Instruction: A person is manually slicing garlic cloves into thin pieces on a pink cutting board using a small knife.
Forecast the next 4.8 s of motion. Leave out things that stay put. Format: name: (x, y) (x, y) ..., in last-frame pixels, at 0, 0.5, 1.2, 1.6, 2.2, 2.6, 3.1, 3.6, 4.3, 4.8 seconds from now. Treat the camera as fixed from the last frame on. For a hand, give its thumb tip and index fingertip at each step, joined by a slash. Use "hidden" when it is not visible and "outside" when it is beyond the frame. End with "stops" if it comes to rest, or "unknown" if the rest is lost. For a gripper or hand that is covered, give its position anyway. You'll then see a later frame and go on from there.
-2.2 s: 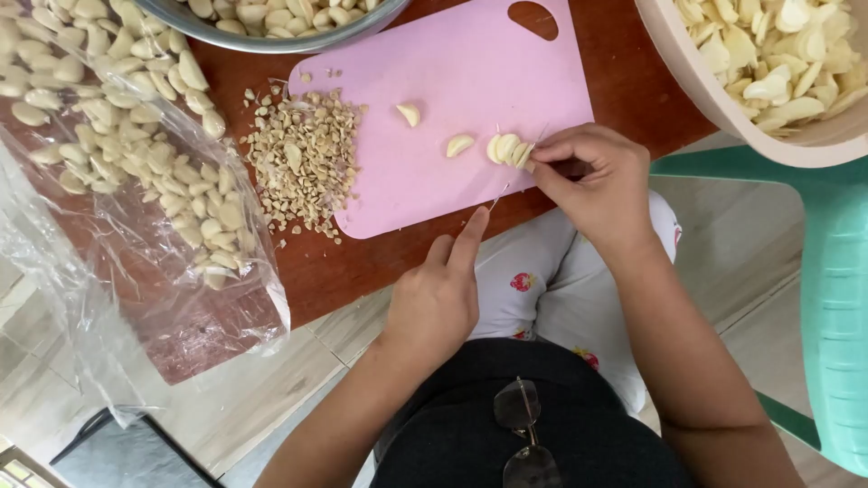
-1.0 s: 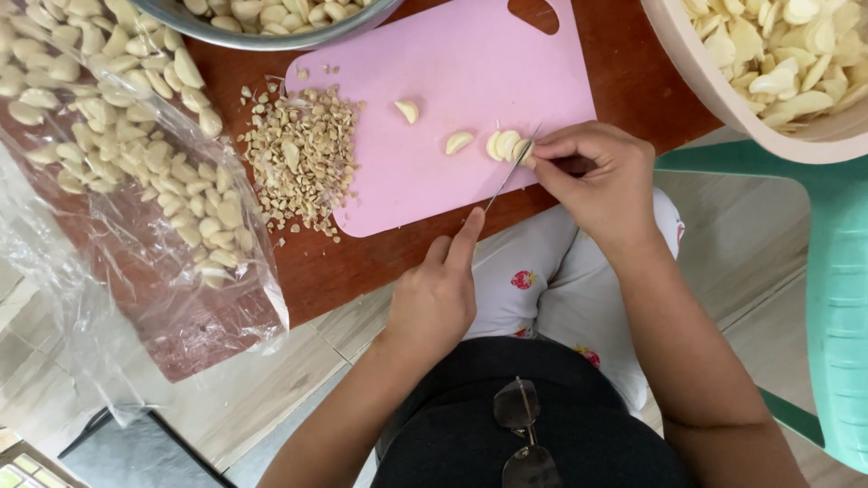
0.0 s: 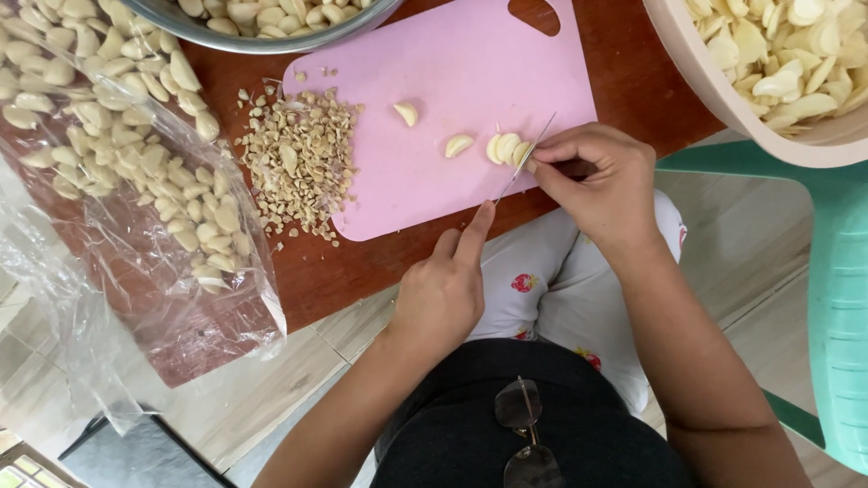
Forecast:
small knife: (517, 172) (506, 188) (502, 197) (508, 187) (525, 162) (505, 196) (509, 186) (525, 160) (498, 196) (497, 197)
left hand: (468, 259)/(486, 209) (461, 271)/(479, 218) (458, 276)/(475, 227) (465, 268)/(481, 221) (480, 248)/(498, 194) (461, 278)/(479, 227) (466, 267)/(483, 217) (484, 246)/(500, 190) (465, 262)/(478, 214) (467, 261)/(476, 213)
right hand: (530, 160)/(534, 151) (533, 159)/(533, 152) (533, 161)/(534, 156) (533, 160)/(537, 153) (536, 160)/(537, 149) (538, 162)/(538, 155) (536, 162)/(539, 154) (538, 161)/(538, 151) (528, 167)/(533, 149) (430, 94)/(416, 84)

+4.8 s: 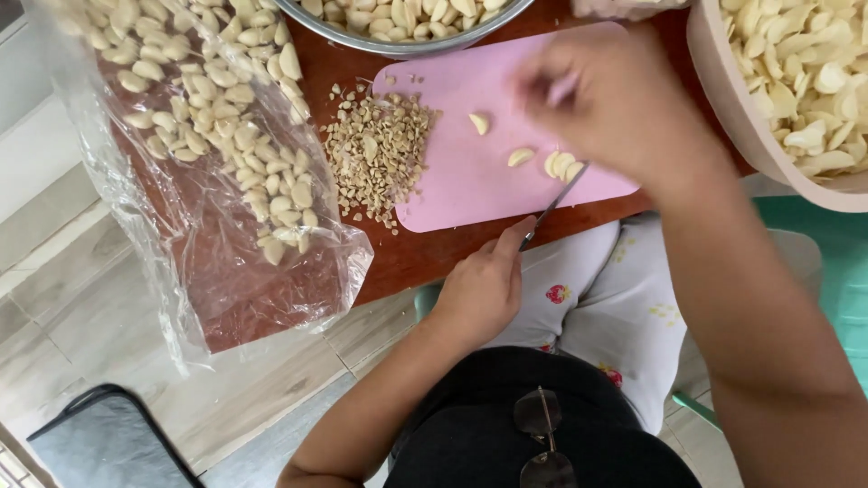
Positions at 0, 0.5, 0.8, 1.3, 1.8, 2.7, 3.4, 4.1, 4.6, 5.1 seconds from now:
small knife: (551, 206) (549, 210) (552, 207) (557, 201) (559, 199) (563, 197) (571, 184) (566, 200) (572, 188) (562, 199)
peeled garlic clove: (521, 156) (582, 158) (610, 170) (588, 168) (584, 172) stops
left hand: (516, 262)/(528, 220) (514, 262)/(531, 221) (514, 262)/(530, 221) (519, 257)/(534, 218) (516, 265)/(534, 224) (512, 269)/(535, 223) (524, 257)/(547, 208) (515, 272)/(539, 225) (523, 261)/(544, 213) (512, 269)/(534, 224)
right hand: (522, 101)/(512, 91) (586, 166)/(578, 138) (611, 177)/(617, 150) (600, 176)/(600, 154) (592, 173)/(596, 161) (587, 173)/(596, 166) stops

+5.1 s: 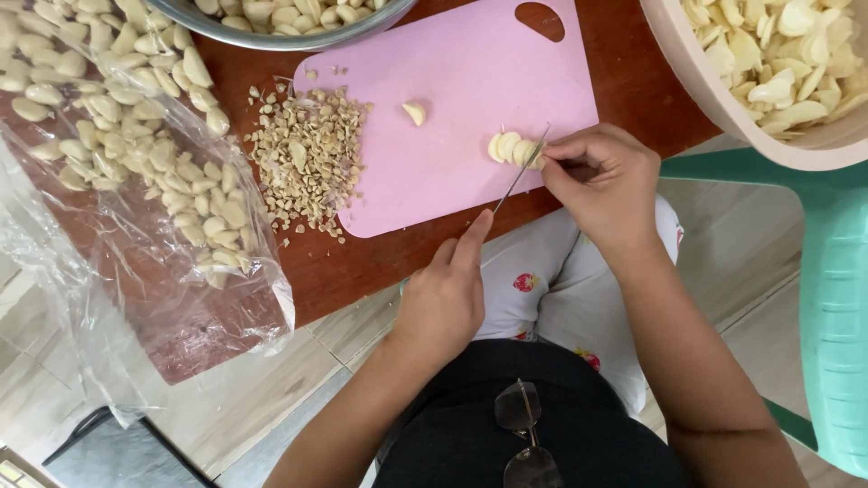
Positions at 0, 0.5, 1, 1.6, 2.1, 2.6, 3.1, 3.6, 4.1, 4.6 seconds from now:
small knife: (513, 186) (516, 185) (521, 176) (514, 192) (530, 162) (513, 194) (522, 176) (507, 197) (514, 192) (534, 161)
left hand: (469, 265)/(486, 216) (470, 268)/(490, 218) (476, 263)/(494, 209) (469, 271)/(487, 221) (489, 245)/(506, 192) (467, 276)/(485, 225) (476, 258)/(495, 206) (464, 274)/(481, 225) (466, 274)/(487, 225) (488, 244)/(508, 189)

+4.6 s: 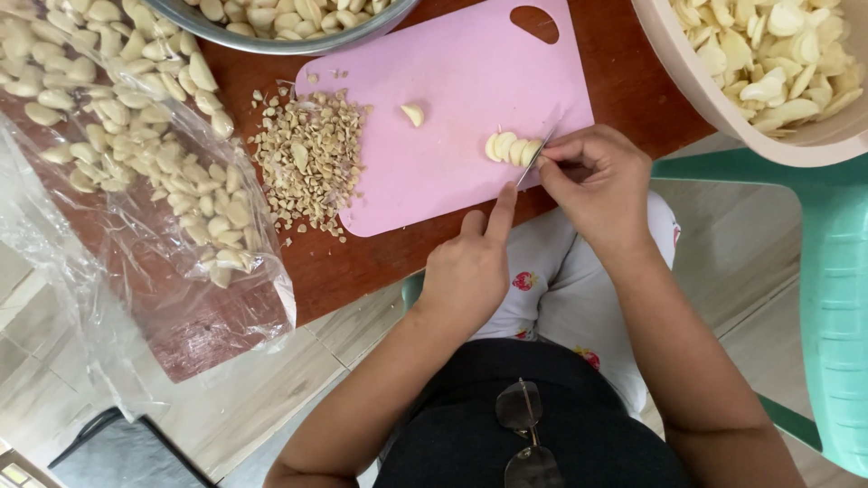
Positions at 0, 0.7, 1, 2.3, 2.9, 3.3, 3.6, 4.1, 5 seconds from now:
small knife: (530, 161) (507, 191) (509, 186) (506, 189) (512, 182) (512, 182) (520, 169) (517, 171) (519, 180)
peeled garlic clove: (538, 160) (519, 158) hidden hidden hidden hidden hidden hidden hidden
peeled garlic clove: (414, 115) (414, 115) (414, 115) (529, 152) (533, 150) (532, 150) (532, 151) (535, 155) (538, 159)
left hand: (486, 243)/(505, 188) (470, 258)/(487, 209) (472, 264)/(483, 208) (471, 258)/(483, 213) (468, 260)/(485, 214) (466, 261)/(484, 214) (475, 251)/(494, 202) (474, 248)/(490, 199) (474, 260)/(492, 213)
right hand: (541, 159)/(547, 150) (515, 160)/(526, 140) (398, 54)/(385, 48) (534, 164)/(539, 142) (539, 162)/(541, 152) stops

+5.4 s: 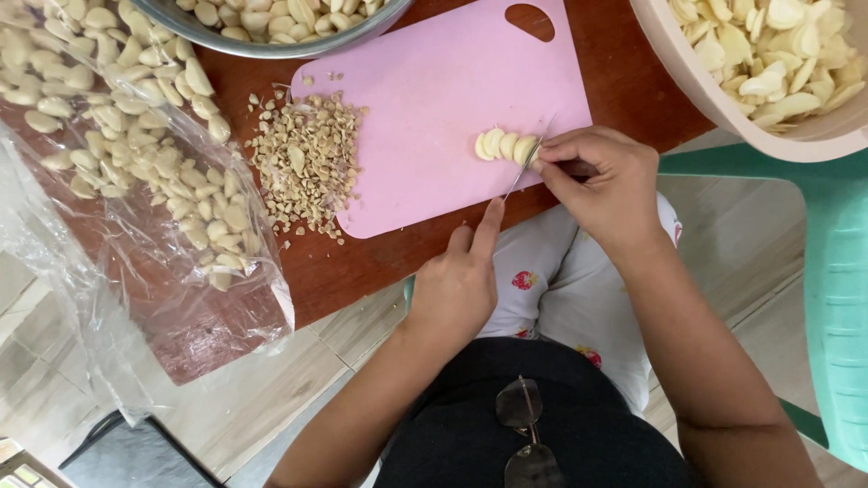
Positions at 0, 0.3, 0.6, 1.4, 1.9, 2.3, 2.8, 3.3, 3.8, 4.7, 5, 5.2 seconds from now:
small knife: (521, 172) (512, 183) (513, 185) (526, 165) (515, 185) (520, 180) (514, 187) (513, 191) (530, 164) (518, 176) stops
left hand: (479, 256)/(495, 204) (471, 263)/(487, 213) (470, 265)/(486, 216) (483, 251)/(500, 201) (469, 265)/(488, 217) (475, 262)/(493, 212) (470, 261)/(487, 213) (469, 270)/(486, 222) (486, 248)/(503, 197) (468, 257)/(490, 206) (465, 256)/(488, 206) (471, 262)/(488, 210)

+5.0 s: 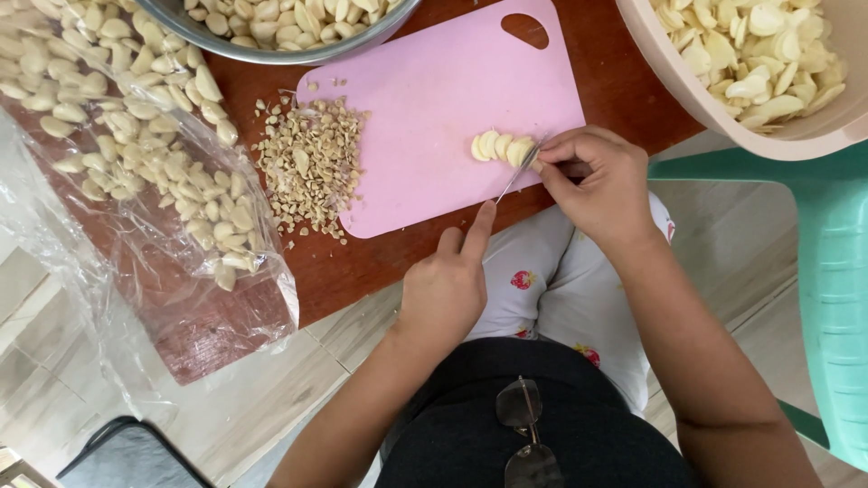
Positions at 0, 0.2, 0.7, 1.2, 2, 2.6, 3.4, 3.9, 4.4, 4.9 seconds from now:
small knife: (514, 176) (514, 178) (516, 186) (527, 170) (508, 191) (465, 227) (414, 184) (432, 180) (500, 135) (603, 59)
bunch of garlic slices: (500, 146) (500, 146) (500, 146) (500, 146) (500, 146) (500, 146) (500, 146) (489, 153) (571, 102) hidden
left hand: (465, 256)/(487, 207) (471, 261)/(487, 210) (473, 264)/(490, 215) (485, 252)/(501, 202) (475, 256)/(486, 208) (424, 271)/(441, 242) (370, 221)/(389, 204) (389, 204)/(408, 189) (446, 166)/(478, 143) (525, 130)/(550, 79)
right hand: (541, 163)/(539, 154) (541, 162)/(540, 155) (541, 162)/(543, 155) (541, 162)/(543, 154) (526, 170)/(519, 164) outside (520, 172)/(534, 126) (479, 167)/(474, 140) (556, 110)/(557, 75) outside

